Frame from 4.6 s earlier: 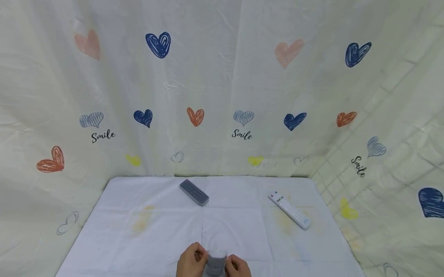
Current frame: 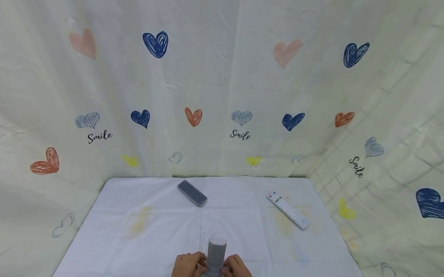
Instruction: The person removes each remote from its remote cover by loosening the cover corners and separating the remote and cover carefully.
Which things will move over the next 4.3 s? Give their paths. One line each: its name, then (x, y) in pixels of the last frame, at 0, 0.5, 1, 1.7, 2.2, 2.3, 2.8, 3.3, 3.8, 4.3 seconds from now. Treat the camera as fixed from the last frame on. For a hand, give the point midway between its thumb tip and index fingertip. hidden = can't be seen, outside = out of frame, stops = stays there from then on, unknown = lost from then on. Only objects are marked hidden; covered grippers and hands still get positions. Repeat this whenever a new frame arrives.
white remote with colored buttons: (216, 259) (215, 260) (215, 257) (216, 257) (215, 256) (213, 256) (215, 257) (216, 257) (215, 259) (220, 248)
left hand: (213, 267) (212, 269) (211, 272) (211, 274) (210, 274) (210, 274) (215, 267) (213, 271) (214, 272) (218, 256)

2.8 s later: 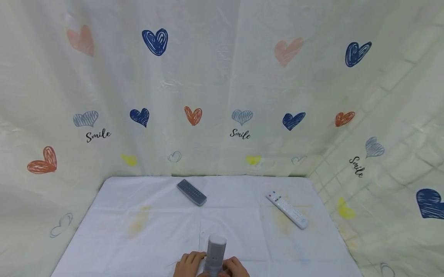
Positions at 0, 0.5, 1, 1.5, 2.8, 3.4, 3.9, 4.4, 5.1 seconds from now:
white remote with colored buttons: (215, 257) (215, 257) (215, 258) (220, 247) (194, 251) (192, 245) (192, 238) (190, 225) (187, 218)
translucent remote cover: (212, 271) (213, 272) (213, 273) (215, 269) (199, 274) (202, 274) (206, 273) (207, 252) (215, 227)
left hand: (214, 267) (213, 270) (213, 271) (218, 256) (196, 239) (195, 232) (193, 223) (191, 213) (181, 210)

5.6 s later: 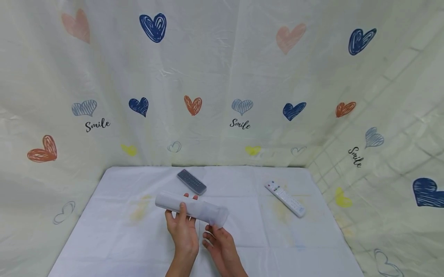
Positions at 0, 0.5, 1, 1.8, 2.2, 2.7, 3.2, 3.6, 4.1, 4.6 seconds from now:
white remote with colored buttons: (189, 209) (186, 210) (185, 211) (197, 214) (198, 214) (202, 213) (202, 220) (197, 221) (193, 221) (191, 223)
translucent remote cover: (216, 215) (214, 219) (214, 222) (222, 229) (218, 232) (214, 237) (216, 247) (213, 252) stops
left hand: (182, 201) (179, 202) (179, 202) (193, 205) (199, 206) (206, 205) (210, 209) (204, 207) (199, 206) (195, 207)
right hand: (216, 226) (216, 232) (219, 234) (228, 239) (234, 227) (228, 235) (229, 240) (226, 242) stops

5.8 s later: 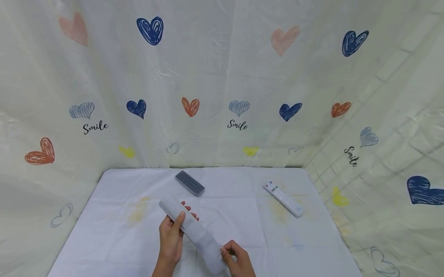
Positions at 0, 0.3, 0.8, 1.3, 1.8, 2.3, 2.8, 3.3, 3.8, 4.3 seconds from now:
white remote with colored buttons: (185, 222) (183, 220) (181, 220) (185, 218) (198, 222) (218, 245) (221, 249) (223, 250) (221, 252) (216, 253)
translucent remote cover: (213, 256) (212, 257) (209, 256) (206, 247) (205, 233) (205, 220) (213, 209) (215, 208) (211, 207) (205, 208)
left hand: (189, 208) (187, 206) (184, 207) (192, 205) (213, 219) (227, 242) (227, 256) (224, 246) (211, 221) (208, 218)
right hand: (227, 251) (226, 251) (222, 251) (221, 244) (222, 238) (227, 231) (230, 231) (232, 231) (230, 233) (225, 237)

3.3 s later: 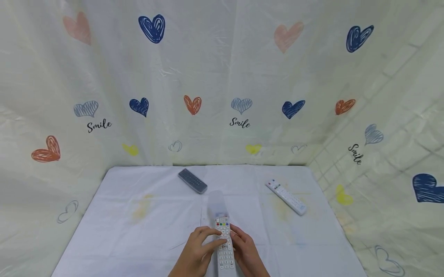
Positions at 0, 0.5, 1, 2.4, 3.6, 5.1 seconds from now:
white remote with colored buttons: (225, 247) (223, 249) (219, 250) (210, 254) (218, 254) (227, 253)
translucent remote cover: (217, 205) (213, 205) (207, 205) (197, 205) (199, 200) (221, 187)
left hand: (226, 244) (213, 219) (211, 215) (197, 210) (200, 207) (223, 190)
right hand: (234, 229) (232, 230) (227, 234) (219, 247) (226, 248) (235, 246)

